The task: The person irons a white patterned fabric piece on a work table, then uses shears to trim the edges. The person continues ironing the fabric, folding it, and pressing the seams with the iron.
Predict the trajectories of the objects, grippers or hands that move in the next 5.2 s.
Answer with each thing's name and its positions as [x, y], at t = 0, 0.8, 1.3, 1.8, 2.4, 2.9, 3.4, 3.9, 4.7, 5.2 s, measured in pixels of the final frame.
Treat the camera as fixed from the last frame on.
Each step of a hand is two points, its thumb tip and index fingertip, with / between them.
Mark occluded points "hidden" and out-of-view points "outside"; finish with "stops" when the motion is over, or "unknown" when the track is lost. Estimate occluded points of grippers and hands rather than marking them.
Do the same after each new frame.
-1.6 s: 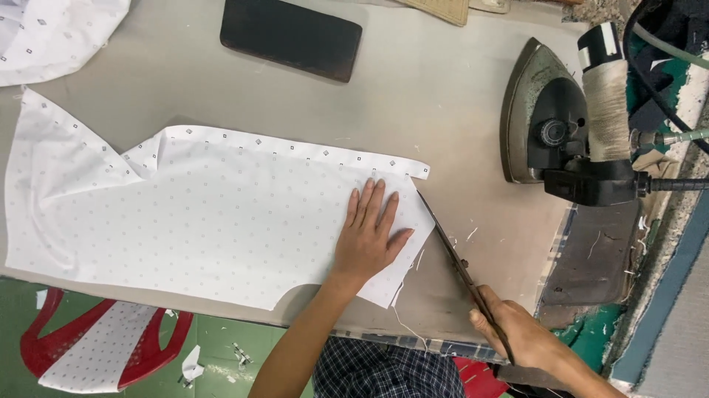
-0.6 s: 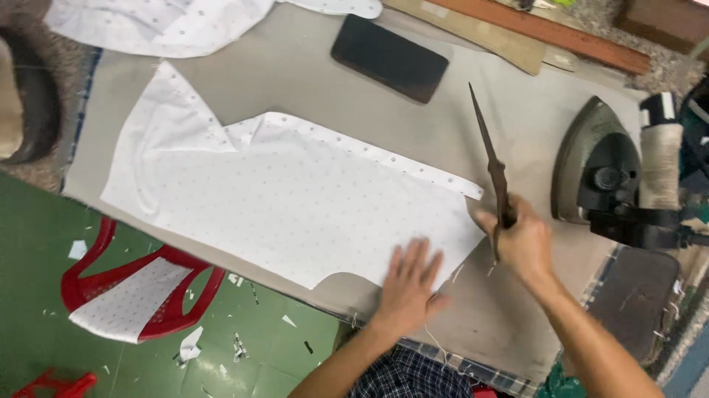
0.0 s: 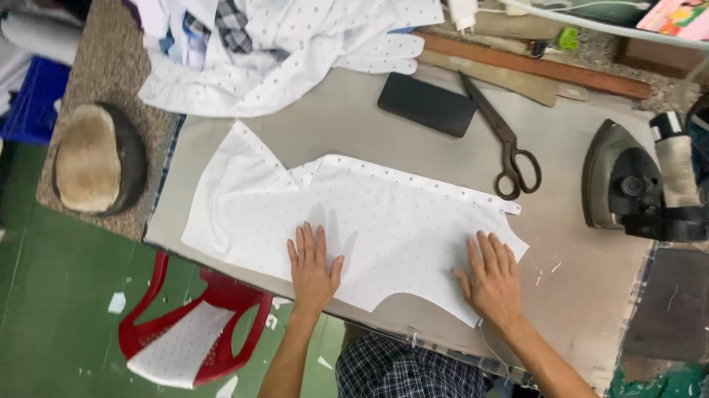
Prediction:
white patterned shirt panel: [354, 230] [358, 252] [395, 273] [342, 271] [349, 270] [349, 270] [349, 270] [323, 272] [288, 250] [273, 254]
black rectangular weight block: [427, 105] [427, 105] [427, 105] [427, 105] [427, 105] [421, 138] [453, 272] [469, 305] stops
steam iron: [640, 182] [640, 182] [640, 182] [640, 182] [640, 182] [635, 178] [627, 177] [620, 177] [381, 251] [311, 209]
left hand: [342, 257]/[321, 230] [291, 269]/[263, 242] [287, 263]/[263, 236] [243, 257]/[222, 229] [355, 200]/[340, 169] [445, 166]/[432, 133] [459, 299]/[447, 267] [381, 285]/[373, 250] [247, 211]/[240, 187] [227, 195]/[216, 173]
right hand: [456, 269]/[469, 238] [460, 345]/[485, 315] [498, 339]/[521, 311] [426, 352]/[446, 326] [474, 247]/[490, 217] [606, 222]/[666, 190] [661, 206]/[672, 186] [621, 186]/[625, 161] [346, 262]/[360, 235] [263, 213]/[284, 198]

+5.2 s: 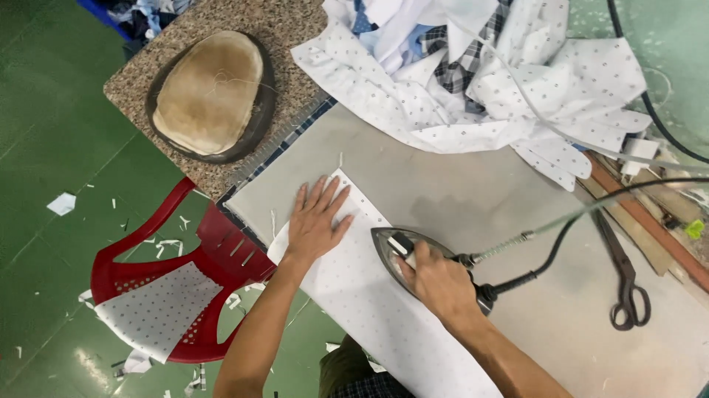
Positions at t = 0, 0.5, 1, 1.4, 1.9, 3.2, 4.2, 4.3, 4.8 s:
white patterned shirt panel: [371, 298] [392, 305] [394, 308] [391, 302] [397, 306] [405, 321] [396, 317] [388, 311] [389, 312]
steam iron: [419, 265] [454, 305] [491, 336] [488, 331] [478, 327] [521, 297] [492, 308] [468, 307] [410, 254]
right hand: [399, 263]/[423, 257] [448, 307]/[463, 304] [499, 369]/[514, 343] [530, 392]/[527, 368] [478, 336]/[487, 306] [571, 355]/[578, 325] [506, 322]/[515, 302] [476, 317]/[486, 300] [393, 249]/[414, 247]

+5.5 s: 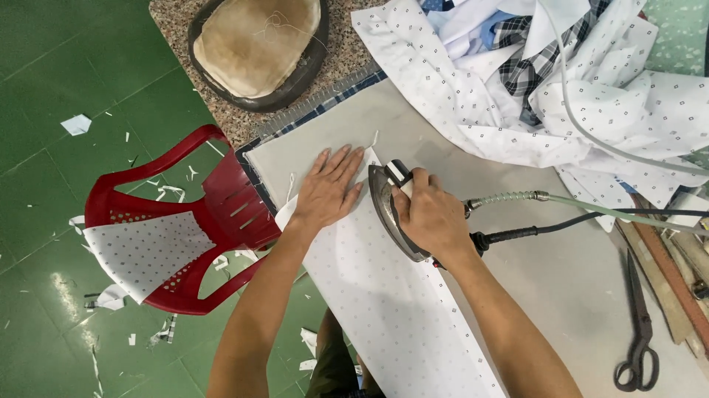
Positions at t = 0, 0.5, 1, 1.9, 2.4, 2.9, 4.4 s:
steam iron: [408, 210] [391, 185] [376, 163] [350, 160] [353, 158] [364, 153] [554, 286]
left hand: [363, 183]/[365, 153] [336, 217]/[313, 185] [334, 217]/[306, 184] [334, 218]/[304, 184] [489, 351]/[478, 315] [509, 365]/[522, 352] outside
right hand: [399, 193]/[416, 183] [376, 168]/[404, 165] [359, 143]/[387, 139] [330, 147]/[358, 140] [330, 141]/[357, 129] [339, 132]/[366, 122] [550, 336]/[585, 311]

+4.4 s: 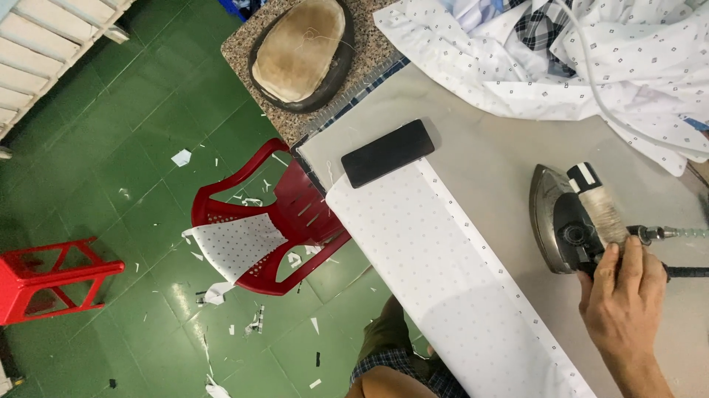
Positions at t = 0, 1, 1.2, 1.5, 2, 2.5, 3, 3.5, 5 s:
white patterned shirt panel: [454, 293] [445, 286] [449, 289] [446, 292] [448, 297] [439, 288] [448, 286] [451, 297] [456, 314]
steam iron: [578, 224] [597, 298] [657, 353] outside [589, 318] [459, 244] [519, 312] [544, 341] [553, 357]
left hand: [592, 392]/[623, 363] [521, 331]/[509, 282] outside/[558, 346] outside outside/[543, 376] outside/[552, 355] outside outside outside
right hand: [578, 273]/[615, 246] [592, 278]/[621, 283] [659, 327]/[689, 344] outside [580, 299]/[600, 281] [435, 221]/[460, 224] [491, 283]/[516, 283] [517, 312]/[545, 312] [521, 332]/[545, 330]

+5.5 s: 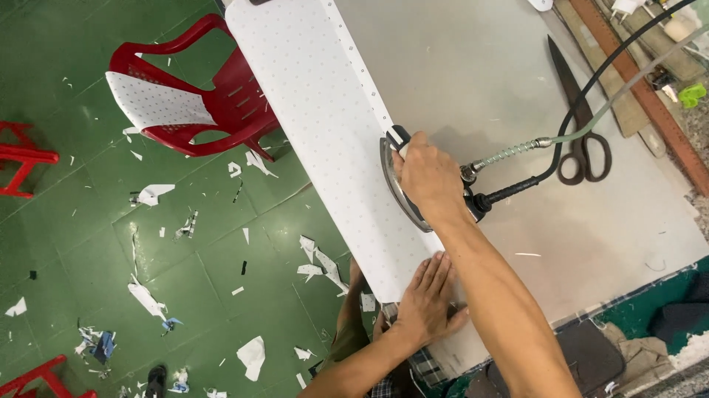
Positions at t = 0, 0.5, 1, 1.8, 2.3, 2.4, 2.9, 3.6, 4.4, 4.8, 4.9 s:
white patterned shirt panel: [338, 138] [339, 146] [337, 151] [338, 149] [341, 156] [342, 156] [340, 158] [328, 147] [337, 163] stops
steam iron: [419, 182] [431, 208] [432, 212] [431, 214] [440, 231] [442, 235] [451, 254] [442, 238] [454, 257] [465, 277] [467, 280]
left hand: [469, 307]/[453, 264] [480, 338]/[468, 294] [498, 363]/[489, 335] [469, 305]/[452, 269] [450, 320]/[442, 298] [442, 321]/[431, 297] [434, 326]/[424, 305] stops
right hand: [395, 153]/[417, 159] [408, 180]/[433, 186] [408, 181]/[433, 190] [409, 187]/[431, 194] [419, 207]/[441, 213] [420, 210]/[442, 217] [431, 230]/[453, 237] [423, 214]/[454, 223] [435, 231]/[458, 238] [444, 252]/[468, 258] [447, 255]/[471, 262]

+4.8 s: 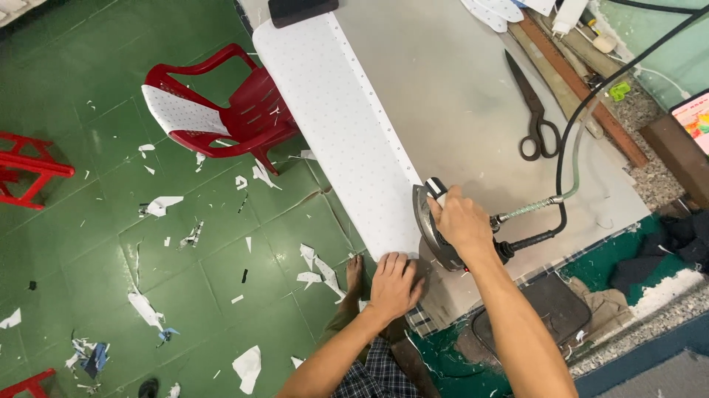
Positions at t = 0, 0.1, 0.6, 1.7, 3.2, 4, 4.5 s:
white patterned shirt panel: [346, 138] [347, 137] [342, 136] [349, 114] [349, 114] [349, 114] [341, 115]
black rectangular weight block: [304, 10] [304, 10] [304, 10] outside [441, 158] outside outside
steam iron: [449, 226] [451, 229] [450, 227] [414, 172] [518, 220] [514, 203] [514, 203]
left hand: [424, 280]/[415, 262] [424, 282]/[415, 257] [419, 303]/[413, 268] [318, 17]/outside [414, 218]/[441, 212] [312, 12]/outside outside
right hand: [431, 202]/[451, 210] [433, 205]/[453, 213] [434, 204]/[460, 213] [416, 154]/[423, 181] [546, 198]/[554, 229] [414, 169]/[430, 154] [373, 200]/[388, 195]

